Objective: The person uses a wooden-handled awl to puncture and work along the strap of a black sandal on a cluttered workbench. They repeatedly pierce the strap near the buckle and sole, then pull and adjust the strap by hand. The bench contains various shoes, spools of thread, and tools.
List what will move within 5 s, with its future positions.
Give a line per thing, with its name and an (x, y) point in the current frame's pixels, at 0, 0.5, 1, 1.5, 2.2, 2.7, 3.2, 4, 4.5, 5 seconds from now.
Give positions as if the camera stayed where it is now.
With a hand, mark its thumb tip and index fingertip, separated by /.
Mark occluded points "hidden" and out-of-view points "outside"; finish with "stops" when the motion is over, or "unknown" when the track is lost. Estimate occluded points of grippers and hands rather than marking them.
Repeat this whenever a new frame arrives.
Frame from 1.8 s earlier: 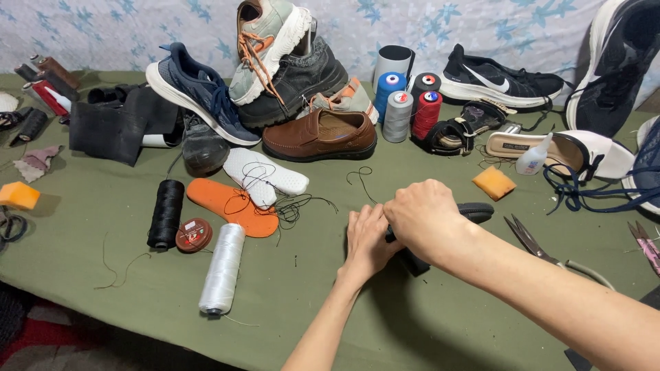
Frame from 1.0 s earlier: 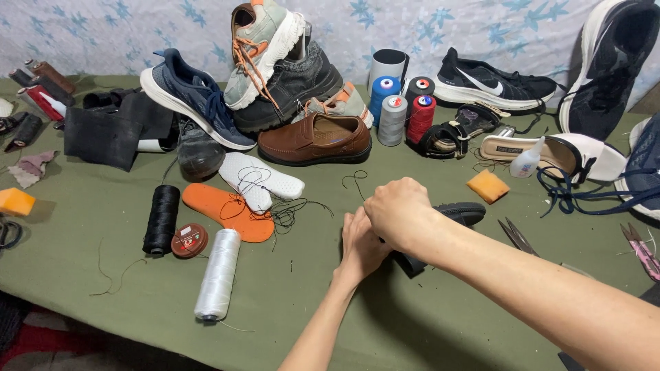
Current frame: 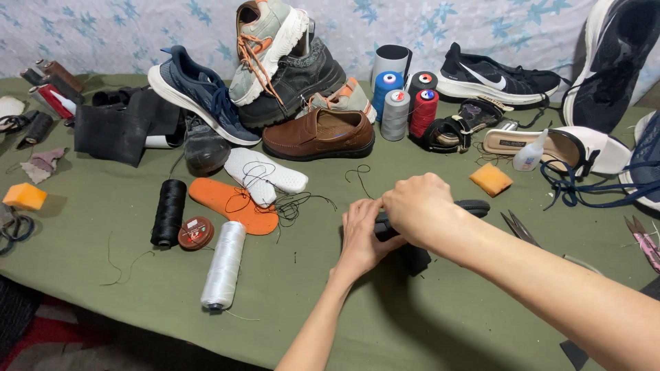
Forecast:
black strap sandal: (423, 225) (415, 225) (416, 224) (402, 198) (402, 198) (403, 195) (402, 192) (397, 187) (398, 184) (387, 168)
wooden-handled awl: hidden (420, 238) (420, 254) (412, 236) (412, 226) (413, 219) (410, 214) (402, 203) (424, 200) (455, 220)
left hand: (409, 239)/(389, 204) (361, 232)/(366, 242) (377, 222)/(383, 226) (369, 213)/(383, 216) (377, 209)/(384, 218) (381, 244)/(373, 215) (379, 221)/(371, 203) (376, 213)/(365, 200) (376, 209)/(363, 199) (380, 199)/(372, 195)
right hand: (397, 207)/(406, 215) (430, 240)/(443, 243) (430, 263)/(438, 268) (415, 243)/(429, 249) (425, 232)/(432, 235) (421, 227)/(432, 232) (420, 220)/(428, 230) (409, 209)/(418, 216) (429, 210)/(437, 204) (454, 236)/(460, 222)

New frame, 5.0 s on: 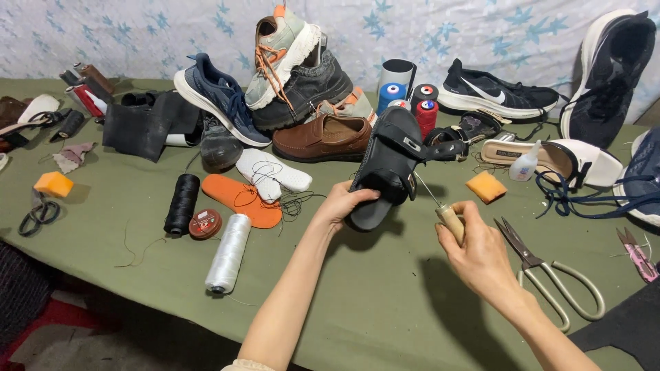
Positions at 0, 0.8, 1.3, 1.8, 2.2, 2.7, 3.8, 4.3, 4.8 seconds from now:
black strap sandal: (387, 168) (405, 180) (409, 196) (410, 198) (411, 199) (413, 197) (406, 199) stops
wooden-handled awl: (447, 215) (417, 210) (423, 233) (438, 226) (433, 224) (422, 216) hidden hidden hidden
left hand: (379, 196)/(373, 193) (392, 211)/(385, 203) (388, 226)/(382, 201) (393, 230)/(375, 183) (396, 231)/(374, 183) (396, 234)/(375, 183) (396, 235)/(379, 187) stops
right hand: (445, 230)/(451, 218) (414, 226)/(413, 214) (423, 246)/(414, 237) (441, 237)/(440, 223) (435, 230)/(436, 221) (429, 224)/(424, 213) (417, 194)/(427, 210) (412, 195)/(424, 209) (410, 191)/(419, 205)

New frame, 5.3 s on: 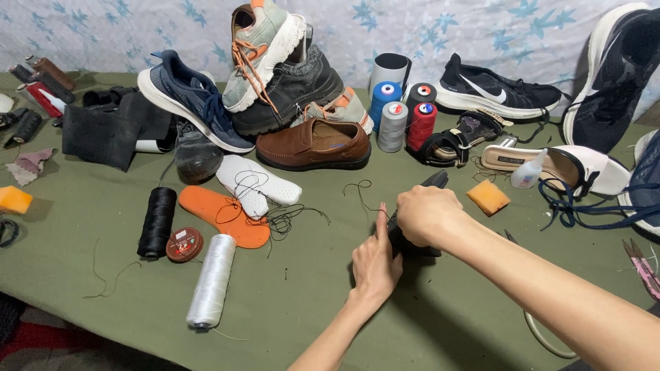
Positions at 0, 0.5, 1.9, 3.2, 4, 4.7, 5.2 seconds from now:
wooden-handled awl: hidden hidden (425, 266) (398, 239) (398, 233) hidden hidden
left hand: (395, 259)/(379, 207) (394, 256)/(374, 206) (374, 229)/(367, 186) (362, 224)/(351, 198) (365, 223)/(357, 202) (367, 224)/(363, 205) (367, 224)/(363, 206)
right hand: (412, 213)/(417, 220) (411, 228)/(417, 239) (425, 276)/(419, 262) (401, 253)/(401, 239) (407, 239)/(401, 230) (400, 234)/(399, 228) (402, 229)/(402, 227)

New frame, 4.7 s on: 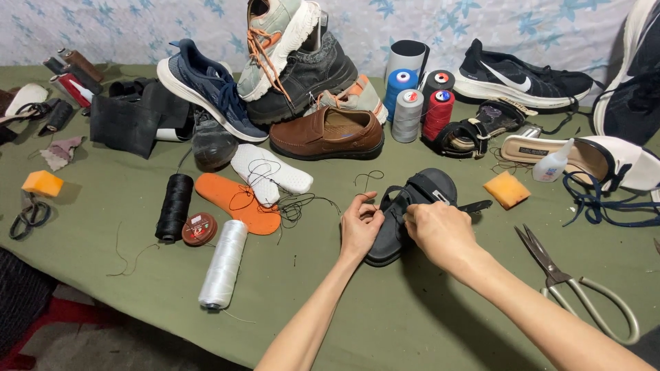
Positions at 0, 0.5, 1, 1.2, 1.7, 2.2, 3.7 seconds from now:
black strap sandal: (407, 211) (407, 210) (409, 212) (416, 215) (444, 231) (455, 238) (436, 233)
wooden-handled awl: hidden hidden hidden (416, 242) (445, 274) (467, 280) (468, 280)
strand of black thread: (367, 179) (367, 179) (367, 179) (367, 179) (382, 197) (392, 246) (362, 238)
left hand: (379, 214)/(376, 195) (379, 214)/(376, 196) (377, 214)/(375, 194) (383, 215)/(382, 192) (410, 257)/(401, 204) (433, 279)/(418, 259) (336, 251)/(343, 249)
right hand: (412, 225)/(411, 218) (414, 219)/(414, 218) (412, 230)/(411, 222) (416, 255)/(423, 240) (444, 285)/(447, 266) (471, 294)/(469, 276) (471, 290)/(470, 273)

